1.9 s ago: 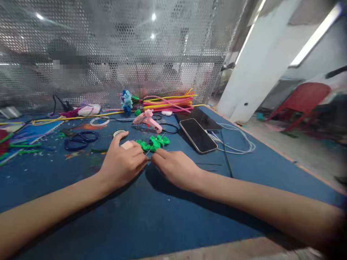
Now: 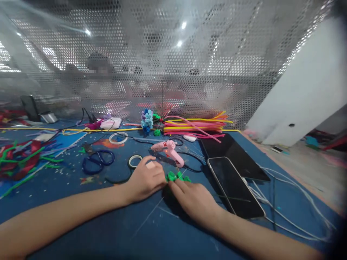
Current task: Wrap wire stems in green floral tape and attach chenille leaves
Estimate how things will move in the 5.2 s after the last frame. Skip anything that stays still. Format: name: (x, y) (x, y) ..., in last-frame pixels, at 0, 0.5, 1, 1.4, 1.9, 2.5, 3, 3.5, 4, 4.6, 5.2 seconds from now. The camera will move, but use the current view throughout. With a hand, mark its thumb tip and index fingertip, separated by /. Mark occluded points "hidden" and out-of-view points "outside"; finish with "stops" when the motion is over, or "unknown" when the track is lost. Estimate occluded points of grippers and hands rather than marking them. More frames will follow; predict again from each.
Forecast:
green tape-wrapped wire stem: (203, 192) (204, 190) (203, 188) (200, 187) (183, 166) (187, 157) (198, 171) stops
green tape-wrapped wire stem: (274, 202) (274, 202) (274, 202) (274, 202) (274, 202) (274, 202) (274, 202) (278, 220) (221, 174) (194, 173) (194, 173)
left hand: (167, 182)/(166, 183) (171, 180)/(170, 180) (169, 178)/(173, 178) (169, 178)/(167, 179) (141, 167)/(143, 164) (127, 161)/(128, 154) (158, 204)/(166, 205) (157, 207)/(164, 209) (162, 204)/(165, 203) (157, 205)/(153, 208) (152, 192)/(155, 188)
right hand: (176, 189)/(172, 190) (180, 186)/(175, 187) (182, 184)/(179, 186) (177, 183)/(177, 185) (194, 171)/(198, 171) (227, 167)/(228, 170) (225, 240)/(247, 251) (278, 195)/(293, 214) (219, 160)/(223, 166) (181, 185)/(179, 185) (197, 173)/(192, 172)

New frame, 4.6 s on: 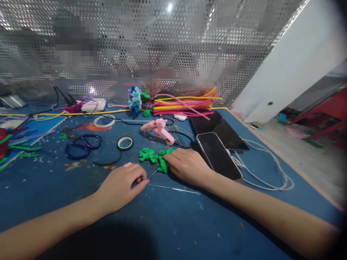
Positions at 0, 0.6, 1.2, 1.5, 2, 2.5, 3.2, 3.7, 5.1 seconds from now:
green floral tape roll: (125, 143) (125, 143) (125, 143) (125, 143) (125, 143) (115, 139) (112, 138) (116, 139) (122, 139)
thin bare silver wire: (173, 188) (173, 188) (173, 188) (173, 188) (173, 188) (173, 188) (172, 179) (172, 171) (175, 189)
green chenille leaf: (163, 166) (163, 166) (163, 166) (163, 166) (163, 166) (163, 166) (168, 171) (174, 175) (177, 172)
left hand: (147, 181)/(144, 184) (141, 170)/(144, 166) (116, 151)/(117, 150) (117, 155)/(114, 154) (118, 163)/(111, 164) (117, 190)/(116, 192) (124, 171)/(129, 170) (125, 166)/(139, 161) (119, 153)/(149, 168)
right hand: (169, 161)/(168, 162) (185, 148)/(180, 148) (187, 146)/(185, 138) (190, 189)/(184, 188) (139, 152)/(136, 151) (118, 142)/(119, 137) (156, 170)/(155, 170) (171, 165)/(173, 170) (176, 189)/(175, 190)

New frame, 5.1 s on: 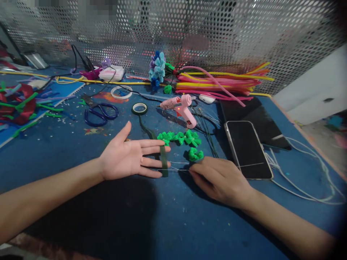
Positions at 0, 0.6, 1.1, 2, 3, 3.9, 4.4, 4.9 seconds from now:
thin bare silver wire: (187, 170) (189, 170) (193, 169) (191, 171) (188, 189) (193, 195) (191, 201) (197, 205)
left hand: (136, 123)/(165, 144) (133, 124)/(166, 141) (133, 122)/(166, 140) (160, 173)/(156, 134) (163, 187)/(164, 143) stops
right hand: (193, 171)/(190, 172) (196, 171)/(193, 172) (196, 170)/(194, 172) (193, 172)/(191, 174) (169, 183)/(167, 182) (174, 179)/(175, 182) (178, 177)/(176, 179) (185, 166)/(185, 167)

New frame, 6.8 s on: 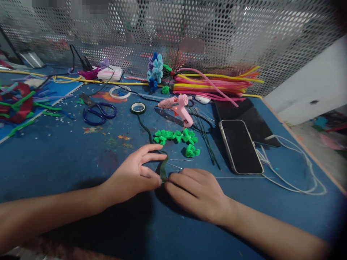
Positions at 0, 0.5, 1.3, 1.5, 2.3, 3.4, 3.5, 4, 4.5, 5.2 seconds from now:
thin bare silver wire: (203, 179) (205, 179) (205, 180) (205, 180) (208, 180) (211, 180) (211, 180) (211, 180) (214, 179) (214, 180)
left hand: (164, 182)/(163, 149) (161, 161)/(154, 162) (166, 183)/(160, 190) (164, 179)/(160, 186) (165, 182)/(163, 180) (164, 191)/(158, 177) (167, 191)/(158, 177) (166, 193)/(161, 180) (168, 181)/(163, 175) (167, 174)/(164, 168)
right hand: (170, 186)/(167, 187) (172, 184)/(171, 187) (174, 194)/(169, 191) (175, 191)/(170, 189) (172, 186)/(171, 190) (173, 186)/(165, 184) (172, 186)/(163, 185) (170, 189)/(161, 189) (174, 181)/(172, 181) (174, 178)/(177, 168)

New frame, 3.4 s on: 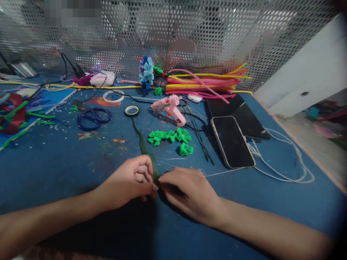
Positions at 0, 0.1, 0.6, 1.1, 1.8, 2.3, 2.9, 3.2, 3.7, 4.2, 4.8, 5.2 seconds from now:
thin bare silver wire: (202, 176) (202, 177) (202, 177) (204, 176) (205, 176) (206, 177) (173, 152) (172, 144) (174, 127) (183, 143) (183, 147) (182, 148)
left hand: (158, 191)/(152, 178) (160, 191)/(152, 178) (160, 192)/(155, 181) (161, 181)/(157, 176) (161, 174)/(157, 169) (157, 174)/(156, 168) (133, 133)/(120, 128) (122, 122)/(111, 119) (117, 124)/(105, 118) (131, 136)/(117, 128) stops
right hand: (166, 185)/(159, 184) (165, 185)/(157, 185) (164, 188)/(156, 189) (167, 180)/(164, 181) (168, 177)/(170, 167) (166, 176)/(169, 166) (184, 158)/(181, 159) (185, 153)/(184, 151) (183, 148)/(189, 132) (182, 153)/(183, 135) (185, 149)/(181, 153) (185, 149)/(183, 153)

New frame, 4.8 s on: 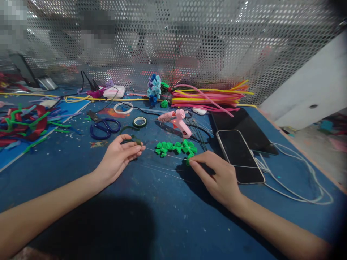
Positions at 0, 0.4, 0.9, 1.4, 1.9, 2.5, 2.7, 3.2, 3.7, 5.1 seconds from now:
thin bare silver wire: (191, 160) (191, 161) (191, 160) (192, 155) (191, 157) (191, 157) (191, 157) (192, 153) (186, 148) (185, 146)
left hand: (142, 147)/(130, 138) (141, 145)/(129, 138) (138, 145)/(128, 137) (138, 145)/(128, 137) (136, 142)/(128, 137) (139, 142)/(137, 137) (139, 143)/(135, 137) (138, 141)/(126, 134) (132, 137)/(119, 133) (131, 134)/(122, 129)
right hand: (194, 162)/(189, 165) (193, 162)/(191, 166) (194, 162)/(192, 166) (195, 162)/(193, 157) (194, 161)/(192, 159) unknown

